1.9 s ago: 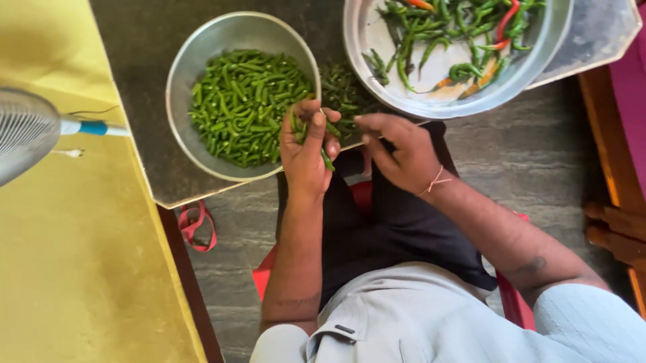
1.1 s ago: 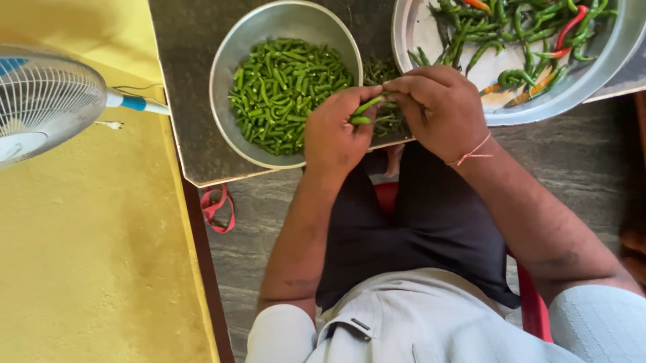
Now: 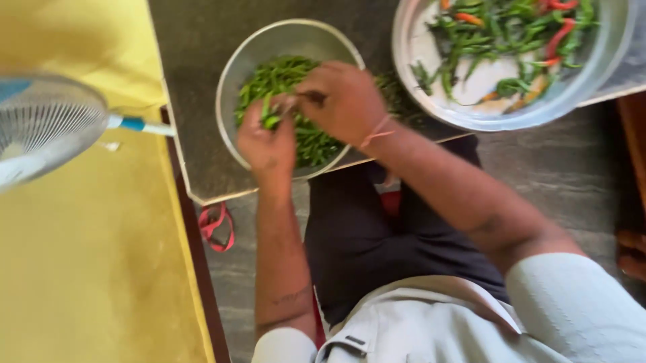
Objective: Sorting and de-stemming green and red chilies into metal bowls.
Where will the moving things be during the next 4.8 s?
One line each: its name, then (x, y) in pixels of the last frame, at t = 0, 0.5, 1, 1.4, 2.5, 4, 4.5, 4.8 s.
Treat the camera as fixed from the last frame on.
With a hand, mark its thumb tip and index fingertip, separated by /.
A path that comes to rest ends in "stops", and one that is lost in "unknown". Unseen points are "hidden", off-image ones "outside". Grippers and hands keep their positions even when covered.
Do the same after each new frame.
bunch of green chilies: (271, 113) (247, 132) (459, 140) (449, 140) (434, 138) (451, 134) (441, 103) (441, 86)
handful of curved green chilies: hidden hidden hidden hidden hidden hidden outside (517, 43)
short red chili: hidden hidden hidden hidden hidden hidden outside (484, 44)
left hand: (290, 103)/(283, 96) (268, 125)/(257, 106) (446, 148)/(473, 116) (437, 143)/(459, 120) (426, 141)/(445, 117) (444, 135)/(465, 114) (468, 95)/(466, 78) (472, 75)/(468, 48)
right hand: (301, 101)/(302, 91) (429, 86)/(417, 75) (536, 29)/outside (493, 74)/(477, 57) (580, 34)/(564, 15) outside/(541, 10) (542, 10)/(567, 4) (499, 58)/(531, 51)

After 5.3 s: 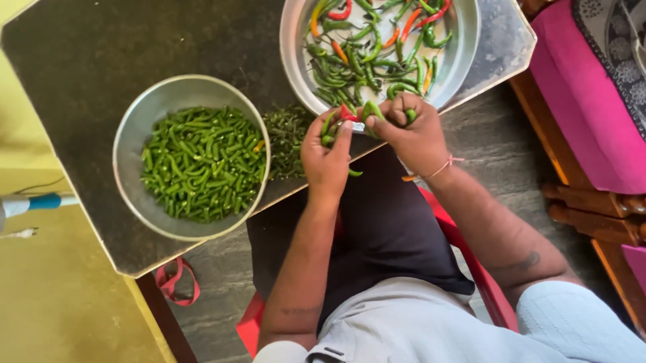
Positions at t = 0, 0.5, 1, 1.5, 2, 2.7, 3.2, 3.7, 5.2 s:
bunch of green chilies: (329, 134) (358, 142) (327, 140) (327, 148) (315, 155) (262, 202) (270, 196) (276, 207) (242, 202)
handful of curved green chilies: (392, 113) (417, 124) (440, 79) (464, 31) (378, 133) (353, 129) (335, 135) hidden hidden
short red chili: (348, 113) (371, 79) stops
left hand: (348, 121)/(343, 109) (380, 128)/(370, 100) (337, 134)/(333, 126) (323, 140)/(329, 125) (339, 157)/(327, 128) (267, 185)/(268, 180) (278, 186)/(272, 178) (291, 206)/(273, 182) (256, 195)/(247, 181)
right hand: (371, 120)/(401, 122) (388, 124)/(411, 129) (422, 61)/(415, 53) (465, 45)/(450, 36) (357, 142)/(353, 132) (365, 132)/(336, 119) (342, 155)/(345, 125) (312, 188)/(304, 183) (283, 151)/(263, 140)

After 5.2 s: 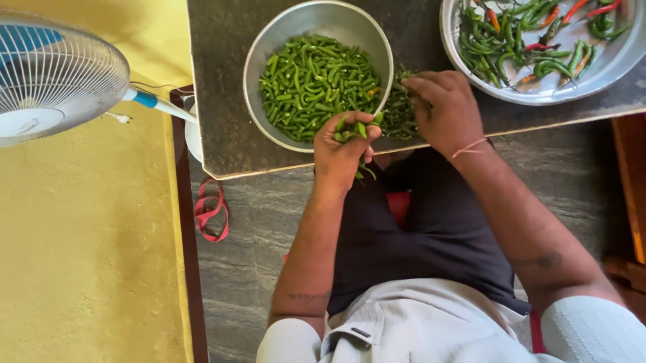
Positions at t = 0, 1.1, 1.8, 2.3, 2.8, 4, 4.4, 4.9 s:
bunch of green chilies: (355, 134) (329, 121) (311, 109) (310, 103) (280, 95) (337, 138) (347, 140) (322, 126)
left hand: (371, 132)/(368, 116) (338, 105)/(334, 97) (334, 108)/(326, 98) (322, 116)/(320, 102) (290, 75)/(295, 70) (361, 131)/(356, 116) (369, 138)/(370, 125) (327, 123)/(330, 103)
right hand: (415, 99)/(407, 78) (352, 95)/(355, 89) (336, 99)/(332, 87) (348, 101)/(328, 95) (333, 103)/(327, 76) (378, 121)/(371, 115) (390, 128)/(381, 124) (415, 88)/(402, 77)

